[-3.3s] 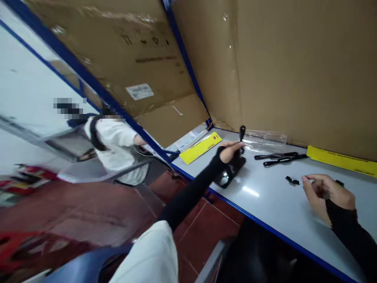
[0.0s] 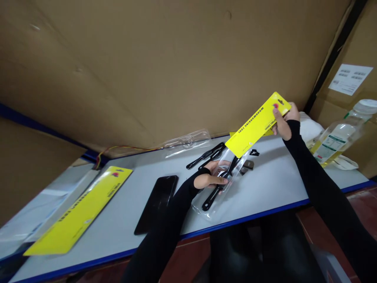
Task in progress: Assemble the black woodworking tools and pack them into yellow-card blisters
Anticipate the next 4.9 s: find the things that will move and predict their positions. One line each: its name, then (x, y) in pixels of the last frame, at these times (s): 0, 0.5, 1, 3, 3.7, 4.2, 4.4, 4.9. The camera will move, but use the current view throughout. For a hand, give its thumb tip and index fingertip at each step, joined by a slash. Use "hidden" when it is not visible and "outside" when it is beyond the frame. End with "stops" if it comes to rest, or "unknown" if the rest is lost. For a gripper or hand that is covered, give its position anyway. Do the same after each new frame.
black spokeshave tool: (221, 182) (221, 183) (204, 205) hidden hidden hidden hidden hidden
clear plastic blister: (219, 181) (217, 184) (196, 203) hidden hidden hidden hidden hidden
yellow backing card: (258, 124) (261, 130) (225, 166) (109, 195) stops
black spokeshave tool: (213, 157) (213, 157) (213, 157) (214, 150) (231, 154) (230, 154) (228, 154) (227, 157)
small steel blade: hidden hidden hidden (242, 169) (235, 156) (232, 154) (230, 155) (229, 154)
left hand: (230, 181)/(234, 168) (228, 186)/(232, 172) (221, 162)/(229, 167) (215, 154)/(215, 154) (234, 156)/(236, 163) unknown
right hand: (276, 102)/(280, 102) (270, 110)/(278, 109) (236, 143)/(241, 142) (241, 163)/(248, 161) (229, 155)/(238, 154) (231, 149)/(240, 156) (227, 153)/(238, 158) (228, 156)/(229, 157)

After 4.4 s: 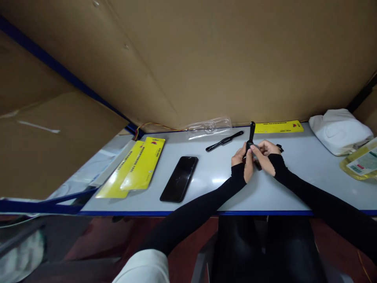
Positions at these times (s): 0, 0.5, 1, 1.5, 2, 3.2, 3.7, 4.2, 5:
black spokeshave tool: (250, 145) (248, 149) (246, 149) (243, 147) (233, 145) (243, 149) (243, 151) (245, 152) (245, 155)
small steel blade: (252, 147) (250, 146) (247, 148) (243, 145) (234, 142) (246, 149) (246, 152) (246, 151) (247, 154)
left hand: (254, 147)/(255, 146) (253, 144)/(245, 146) (251, 144)/(242, 146) (247, 140)/(236, 142) (236, 139)/(228, 139) (246, 145)/(237, 148) (248, 146)/(239, 150) (249, 148)/(240, 149) (253, 150)/(243, 150)
right hand: (249, 145)/(258, 152) (250, 148)/(249, 150) (248, 150)/(245, 145) (252, 148)/(253, 144) (247, 158)/(243, 154) (245, 150)/(250, 154) (245, 148)/(253, 156) (246, 153)/(249, 153) (244, 154)/(252, 154)

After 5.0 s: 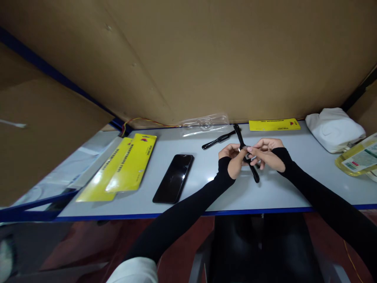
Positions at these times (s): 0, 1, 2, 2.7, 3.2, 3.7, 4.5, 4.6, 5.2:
black spokeshave tool: (246, 153) (249, 157) (245, 153) (244, 152) (245, 153) (243, 162) (231, 148) (233, 149) (243, 157)
small steel blade: (246, 152) (251, 155) (247, 151) (247, 150) (247, 151) (246, 160) (234, 146) (236, 147) (246, 154)
small silver screw: (247, 150) (249, 154) (245, 150) (245, 151) (246, 151) (244, 159) (231, 146) (233, 147) hidden
left hand: (253, 147)/(243, 148) (255, 152)/(245, 152) (251, 149)/(243, 150) (247, 146)/(241, 147) (250, 148)/(243, 149) (251, 157)/(245, 157) (235, 141)/(230, 141) (237, 142)/(232, 142) (250, 151)/(243, 152)
right hand: (244, 152)/(252, 151) (249, 153)/(254, 159) (250, 155)/(249, 154) (247, 161)/(253, 161) (251, 154)/(246, 151) (254, 158)/(255, 168) (241, 159)/(239, 153) (242, 159)/(240, 158) (249, 156)/(244, 144)

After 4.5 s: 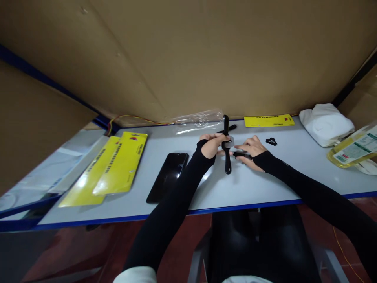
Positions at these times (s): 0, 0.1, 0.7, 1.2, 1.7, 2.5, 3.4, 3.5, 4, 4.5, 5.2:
black spokeshave tool: (227, 145) (229, 145) (240, 154) (245, 157) (241, 149) (240, 147) (234, 145) (236, 145) (238, 148) (242, 152) (241, 153)
small steel blade: (230, 142) (232, 143) (242, 151) hidden hidden hidden hidden hidden hidden hidden hidden
small black cap plate: (240, 154) (241, 153) (244, 155) (247, 155) (242, 149) (242, 146) (235, 145) (238, 146) (240, 147) (243, 151) (242, 152)
silver thumb screw: hidden hidden hidden hidden hidden hidden (248, 155) (245, 151) stops
left hand: (231, 138)/(226, 138) (233, 139)/(228, 139) (247, 147)/(240, 148) (253, 147)/(248, 150) (249, 143)/(244, 143) (245, 140)/(240, 139) (241, 138)/(232, 138) (244, 140)/(234, 139) (247, 143)/(239, 142) (250, 147)/(241, 145) (250, 145)/(241, 145)
right hand: (237, 156)/(235, 150) (238, 156)/(237, 154) (246, 152)/(240, 140) (246, 150)/(246, 138) (243, 150)/(243, 143) (246, 144)/(244, 139) (247, 157)/(246, 156) (246, 152)/(248, 150) (244, 149)/(247, 155) (244, 154)/(246, 150) (240, 154)/(245, 148)

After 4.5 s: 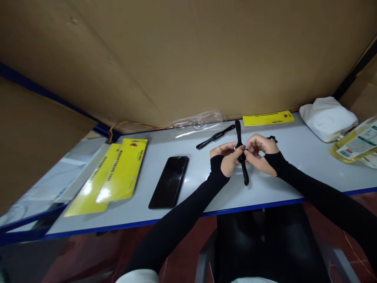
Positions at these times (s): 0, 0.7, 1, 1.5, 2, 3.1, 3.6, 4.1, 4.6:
left hand: (249, 147)/(240, 145) (249, 146)/(240, 145) (248, 146)/(239, 145) (245, 143)/(237, 144) (244, 143)/(237, 144) (246, 144)/(238, 144) (240, 141)/(236, 143) stops
right hand: (243, 155)/(246, 151) (239, 155)/(244, 148) (237, 154)/(250, 152) (242, 157)/(244, 150) (245, 152)/(240, 147) (243, 155)/(255, 159) (243, 159)/(246, 156) (241, 159)/(254, 159) (241, 161)/(251, 160)

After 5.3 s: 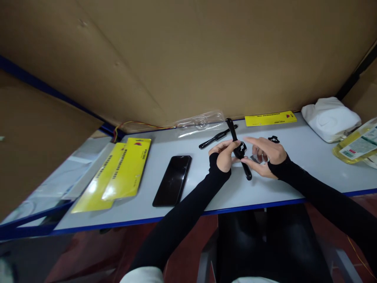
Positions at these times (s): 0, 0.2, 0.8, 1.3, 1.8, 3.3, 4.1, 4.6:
black spokeshave tool: (239, 149) (239, 150) (240, 150) (239, 150) (239, 151) (244, 147) (253, 138) (258, 143)
small black cap plate: (241, 149) (241, 150) (242, 150) (241, 150) (241, 150) (246, 146) (255, 137) (259, 140)
left hand: (242, 141)/(237, 143) (243, 141)/(237, 143) (244, 142)/(239, 143) (243, 141)/(237, 143) (242, 141)/(238, 144) (247, 142)/(242, 141) (258, 139)/(251, 136) (206, 119)/(199, 116)
right hand: (242, 159)/(250, 158) (243, 159)/(249, 155) (242, 161)/(248, 155) (243, 160)/(251, 163) (245, 160)/(257, 166) (242, 144)/(251, 149) (256, 137)/(248, 140) (250, 137)/(255, 141)

